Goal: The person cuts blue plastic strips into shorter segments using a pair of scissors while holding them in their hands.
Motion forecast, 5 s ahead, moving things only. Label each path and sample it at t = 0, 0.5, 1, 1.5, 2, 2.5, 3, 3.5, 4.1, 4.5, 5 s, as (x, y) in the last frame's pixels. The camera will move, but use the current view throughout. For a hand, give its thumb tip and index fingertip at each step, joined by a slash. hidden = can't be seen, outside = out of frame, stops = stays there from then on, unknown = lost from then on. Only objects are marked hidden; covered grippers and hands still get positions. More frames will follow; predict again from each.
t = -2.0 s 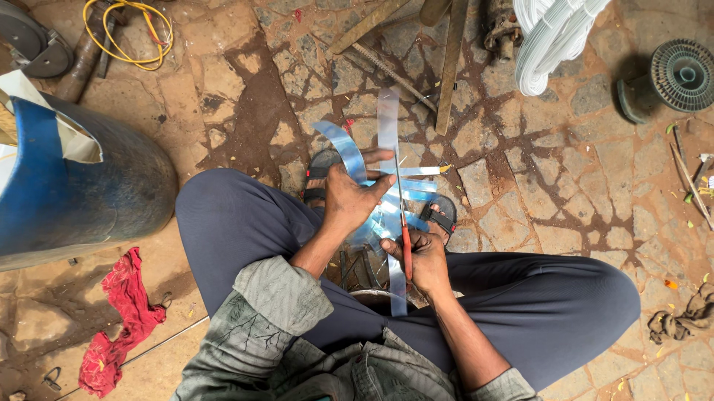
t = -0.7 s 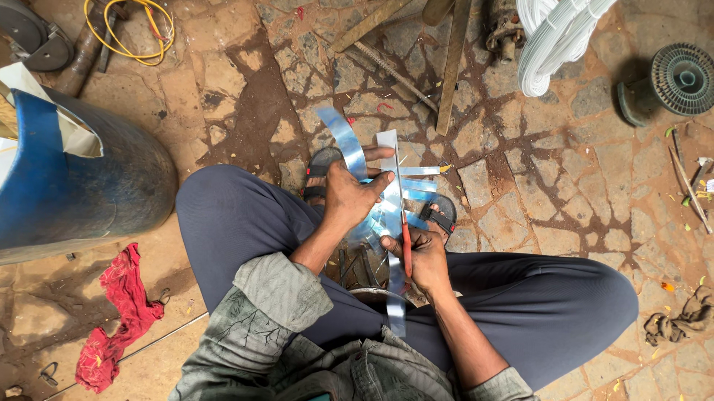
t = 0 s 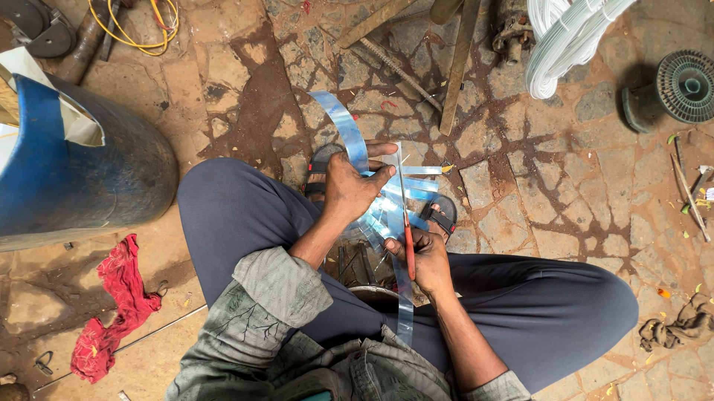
red-handled scissors: (407, 223) (408, 223) (411, 223) (415, 220) (454, 197) (387, 188) (403, 165) (439, 116) (435, 196) (419, 216) (407, 223)
translucent blue plastic strip: (399, 254) (398, 258) (398, 262) (397, 265) (413, 247) hidden hidden hidden hidden hidden hidden
translucent blue plastic strip: (350, 134) (355, 139) (358, 140) (361, 138) (346, 125) (197, 132) (174, 95) (335, 110) (368, 230) (338, 130) (330, 119)
translucent blue plastic strip: hidden hidden hidden hidden hidden hidden (209, 72) (389, 107) (400, 145) (377, 142) (370, 133)
left hand: (391, 170)/(392, 148) (395, 179)/(395, 159) (399, 187)/(400, 167) (400, 191)/(402, 171) (385, 169)/(382, 151) (177, 117)/(230, 96) (218, 93)/(249, 87) (364, 141)/(364, 138) (414, 180)/(417, 193) (387, 162)/(381, 141) (382, 162)/(375, 136)
right hand: (387, 243)/(402, 256) (388, 241)/(405, 257) (392, 241)/(405, 255) (395, 237)/(409, 248) (416, 209)/(423, 209) (383, 185)/(382, 186) (387, 156)/(392, 155) (402, 142)/(407, 135) (421, 214)/(425, 214) (402, 240)/(405, 240) (389, 245)/(402, 249)

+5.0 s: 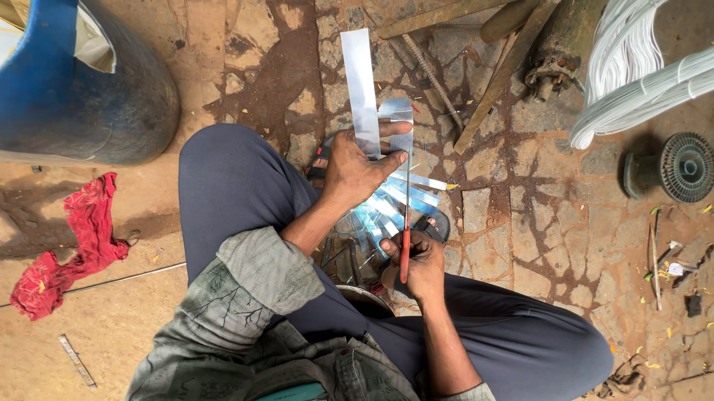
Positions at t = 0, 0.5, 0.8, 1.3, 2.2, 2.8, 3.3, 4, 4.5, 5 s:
translucent blue plastic strip: (361, 98) (372, 105) (377, 112) (384, 116) (385, 139) (384, 134) (387, 155) (390, 150) (385, 117) (380, 143)
translucent blue plastic strip: (399, 125) (404, 130) (408, 132) (414, 138) (419, 134) (421, 142) (418, 147) (418, 150) (423, 128) (418, 138)
left hand: (403, 158)/(404, 129) (407, 162)/(409, 132) (409, 169)/(413, 139) (414, 179)/(419, 140) (412, 160)/(417, 136) (411, 177)/(416, 151) (417, 160)/(421, 137) (419, 159)/(422, 140) (412, 175)/(416, 151) (413, 167)/(416, 141)

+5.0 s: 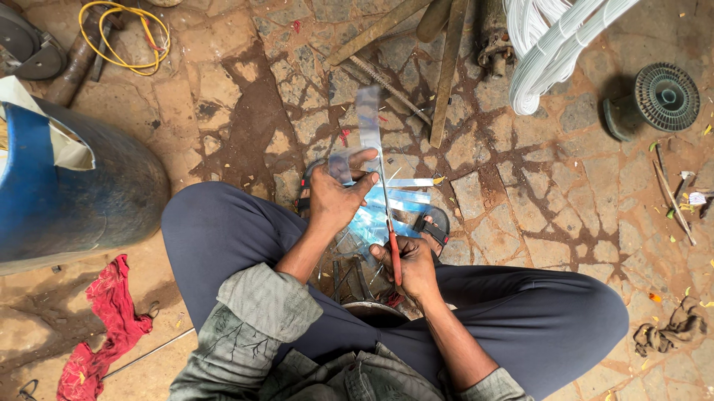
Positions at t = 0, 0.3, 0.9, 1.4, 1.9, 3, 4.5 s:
red-handled scissors: (392, 228) (391, 229) (392, 228) (393, 228) (393, 228) (416, 224) (409, 151)
translucent blue plastic strip: (339, 165) (331, 137) (334, 140) (333, 137) (333, 132) (347, 149) (342, 164)
translucent blue plastic strip: (371, 150) (372, 157) (376, 175) (375, 186) (377, 197) (384, 204) hidden
left hand: (376, 178)/(371, 153) (375, 173)/(371, 152) (376, 183)/(372, 158) (374, 176)/(369, 150) (374, 176)/(373, 152) (386, 194)/(384, 171) (345, 168)/(340, 156)
right hand: (374, 248)/(387, 263) (373, 251)/(387, 265) (373, 249)/(386, 264) (374, 249)/(386, 264) (375, 248)/(385, 261) (390, 230)/(399, 235) (381, 169)/(380, 167)

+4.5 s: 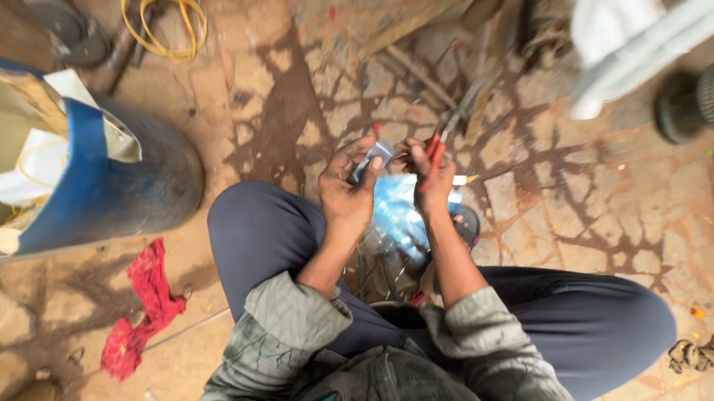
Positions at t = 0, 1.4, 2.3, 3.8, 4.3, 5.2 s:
red-handled scissors: (444, 134) (420, 235) (423, 236) (422, 239) (426, 234) (424, 244)
translucent blue plastic strip: (374, 156) (397, 152) (402, 158) (411, 180) (417, 180) (410, 198)
left hand: (378, 161)/(371, 147) (402, 180)/(404, 158) (411, 192)/(410, 165) (411, 183)/(412, 159) (420, 198)/(420, 174) (410, 186)/(410, 160)
right hand: (413, 154)/(411, 151) (402, 262)/(407, 262) (401, 258)/(414, 270) (400, 259)/(413, 273) (405, 254)/(413, 268) (404, 262)/(404, 261)

